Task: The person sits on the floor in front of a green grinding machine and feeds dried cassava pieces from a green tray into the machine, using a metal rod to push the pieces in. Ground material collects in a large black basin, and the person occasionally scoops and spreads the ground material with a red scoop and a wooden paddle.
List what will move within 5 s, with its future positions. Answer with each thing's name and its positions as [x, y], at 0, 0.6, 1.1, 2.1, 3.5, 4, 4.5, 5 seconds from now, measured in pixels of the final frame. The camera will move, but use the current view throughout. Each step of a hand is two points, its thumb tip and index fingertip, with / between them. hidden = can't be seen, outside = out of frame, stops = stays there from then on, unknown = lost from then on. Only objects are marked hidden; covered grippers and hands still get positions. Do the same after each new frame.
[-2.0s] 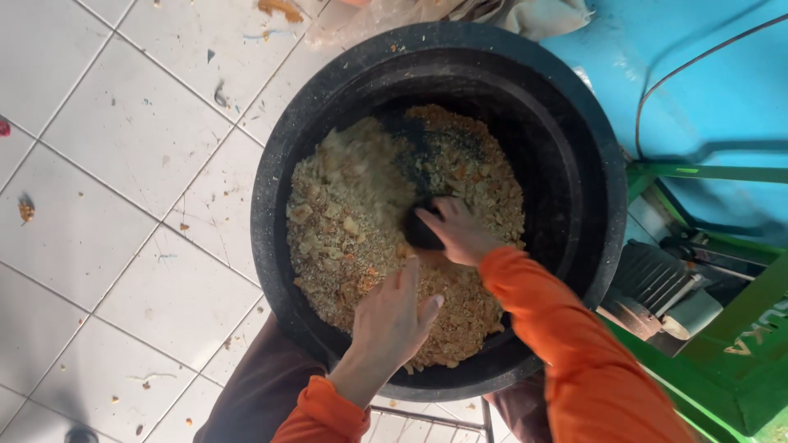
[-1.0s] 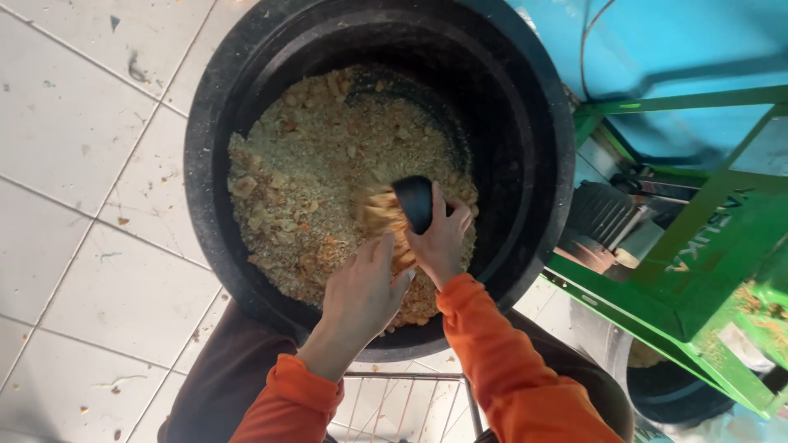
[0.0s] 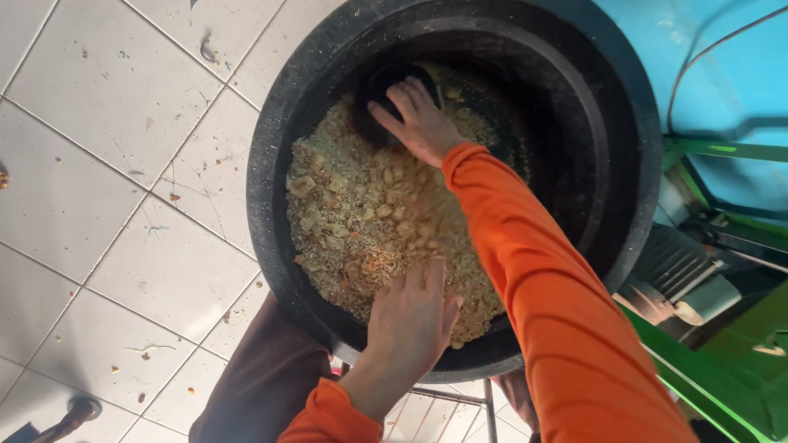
black bowl scoop with red interior: [396, 103] [478, 216] [469, 143] [476, 211] [506, 365] [531, 413] outside outside
left hand: [457, 305]/[436, 263] [467, 317]/[446, 272] [467, 321]/[446, 278] [472, 321]/[454, 276] [653, 414]/[625, 302] outside/[663, 378] outside/[484, 391] unknown
right hand: [410, 113]/[353, 91] [480, 238]/[490, 187] [486, 166]/[452, 136] [473, 208]/[471, 193] [592, 335]/[543, 285] [676, 427]/[587, 343] outside outside

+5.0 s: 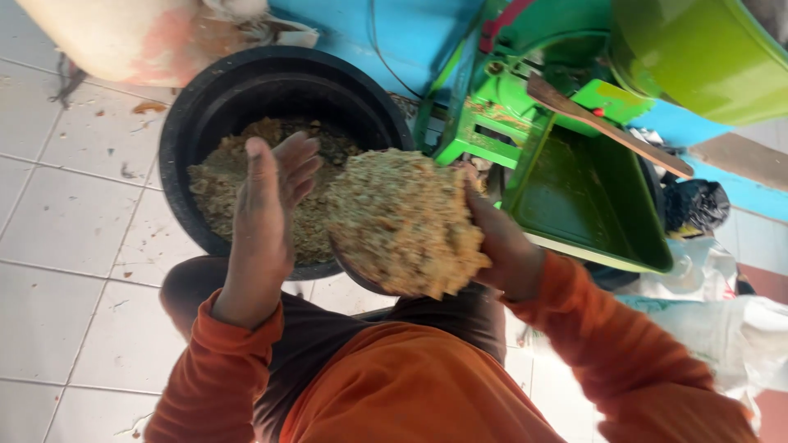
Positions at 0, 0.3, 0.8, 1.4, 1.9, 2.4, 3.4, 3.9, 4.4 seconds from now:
black bowl scoop with red interior: [400, 231] [547, 207] [606, 176] [602, 165] [612, 170] [650, 175] [649, 176] [608, 130] [327, 138]
left hand: [246, 150]/[301, 133] [468, 106]/[505, 124] [583, 95]/[563, 103] [584, 116]/[572, 127] [579, 114]/[583, 134] [601, 139]/[576, 111] [585, 151]/[609, 111] [545, 115]/[555, 96] [300, 147]/[302, 152]
right hand: [468, 177]/[415, 190] [642, 161]/[573, 160] [703, 133]/[646, 126] [599, 199]/[655, 144] [602, 221]/[676, 161] [648, 239]/[737, 180] [638, 257]/[748, 201] [630, 225]/[750, 126] [561, 183]/[555, 144]

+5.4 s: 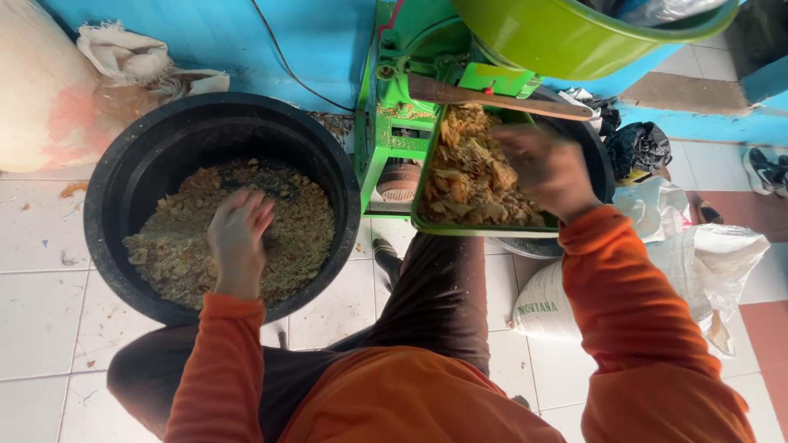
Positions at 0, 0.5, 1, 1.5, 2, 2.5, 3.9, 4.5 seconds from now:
black bowl scoop with red interior: [284, 191] [305, 194] stops
left hand: [246, 191]/[247, 180] [460, 183]/[454, 175] [423, 189]/[443, 169] [429, 173]/[446, 162] [454, 155]/[475, 140] [449, 142]/[473, 108] [469, 150]/[494, 124] [417, 194]/[437, 187]
right hand: [504, 150]/[499, 131] [488, 183]/[500, 159] [506, 159]/[509, 149] [510, 156]/[510, 159] [507, 160]/[502, 153] [496, 164]/[496, 163] [520, 152]/[509, 128] [523, 184]/[511, 161]

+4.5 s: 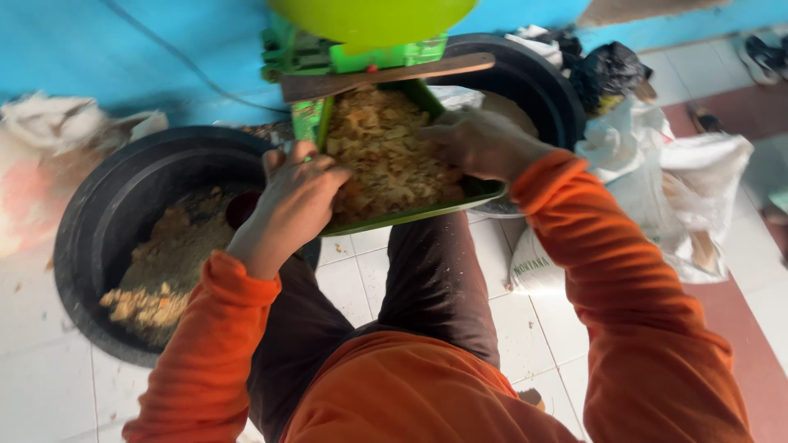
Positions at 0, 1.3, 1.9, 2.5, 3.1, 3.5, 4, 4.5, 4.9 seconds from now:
wooden paddle: [387, 76] [387, 76] [387, 76] [387, 76] [387, 76] [387, 76] [387, 76] [382, 74] [475, 71]
left hand: [320, 195]/[341, 183] [336, 174]/[346, 167] [335, 175]/[348, 172] [354, 167]/[355, 163] [300, 65]/[379, 74] [284, 83]/[368, 76] [302, 88]/[369, 85] [345, 129]/[351, 136] [363, 146]/[354, 139]
right hand: [435, 156]/[417, 134] [417, 153]/[413, 148] [419, 147]/[413, 146] [407, 140]/[403, 131] [378, 138]/[361, 96] [374, 122]/[349, 91] [380, 147]/[349, 105] [469, 25]/[463, 28] [566, 38]/[585, 35]

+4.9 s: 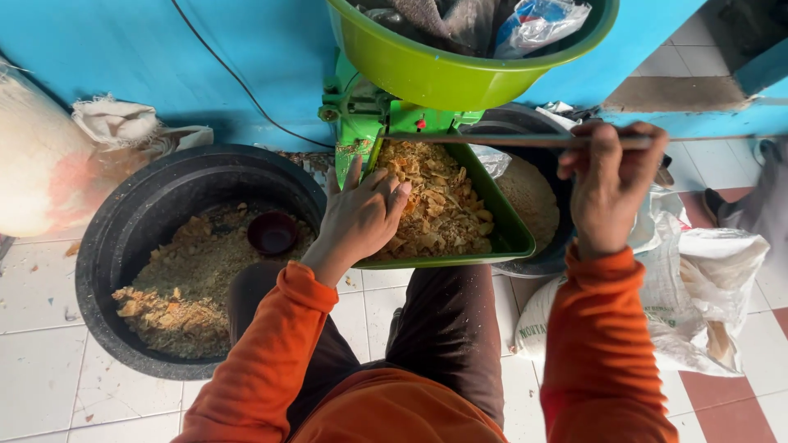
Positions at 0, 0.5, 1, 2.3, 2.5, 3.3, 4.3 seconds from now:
wooden paddle: [517, 140] [477, 160] [460, 169] [468, 166] [465, 173] [495, 183] [482, 183]
left hand: [405, 191]/[394, 182] [404, 190]/[394, 184] [400, 191]/[393, 193] [399, 195]/[392, 195] [399, 197]/[392, 194] [399, 200]/[391, 202] [402, 194]/[392, 189]
right hand: [606, 127]/[622, 127] [521, 154]/[552, 158] [488, 172]/[521, 171] [485, 172]/[516, 166] [494, 175]/[525, 173] [520, 184]/[552, 185] [516, 201]/[540, 198]

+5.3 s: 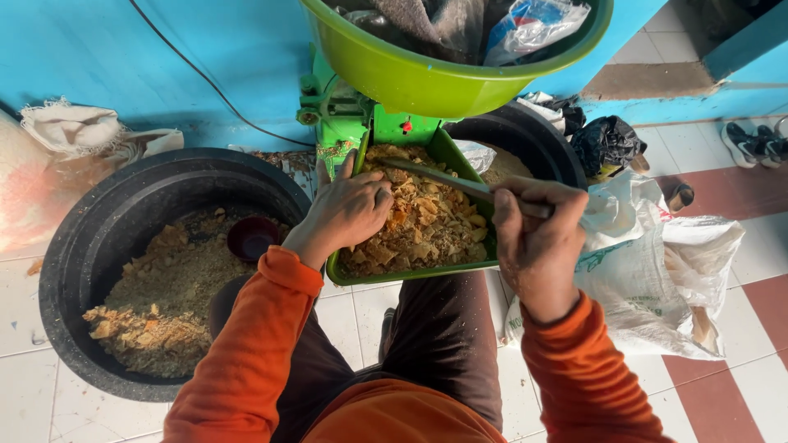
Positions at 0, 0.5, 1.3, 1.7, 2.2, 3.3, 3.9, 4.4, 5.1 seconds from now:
wooden paddle: [464, 186] [451, 188] [450, 196] [480, 197] [473, 203] [498, 202] [448, 196] [462, 199] [471, 201]
right hand: [511, 198]/[544, 198] [490, 197]/[521, 197] [481, 224]/[507, 226] [524, 222]/[549, 223] [501, 226]/[528, 228] [531, 216]/[560, 217] [464, 230]/[484, 227] [494, 233]/[515, 229] [503, 230]/[526, 230]

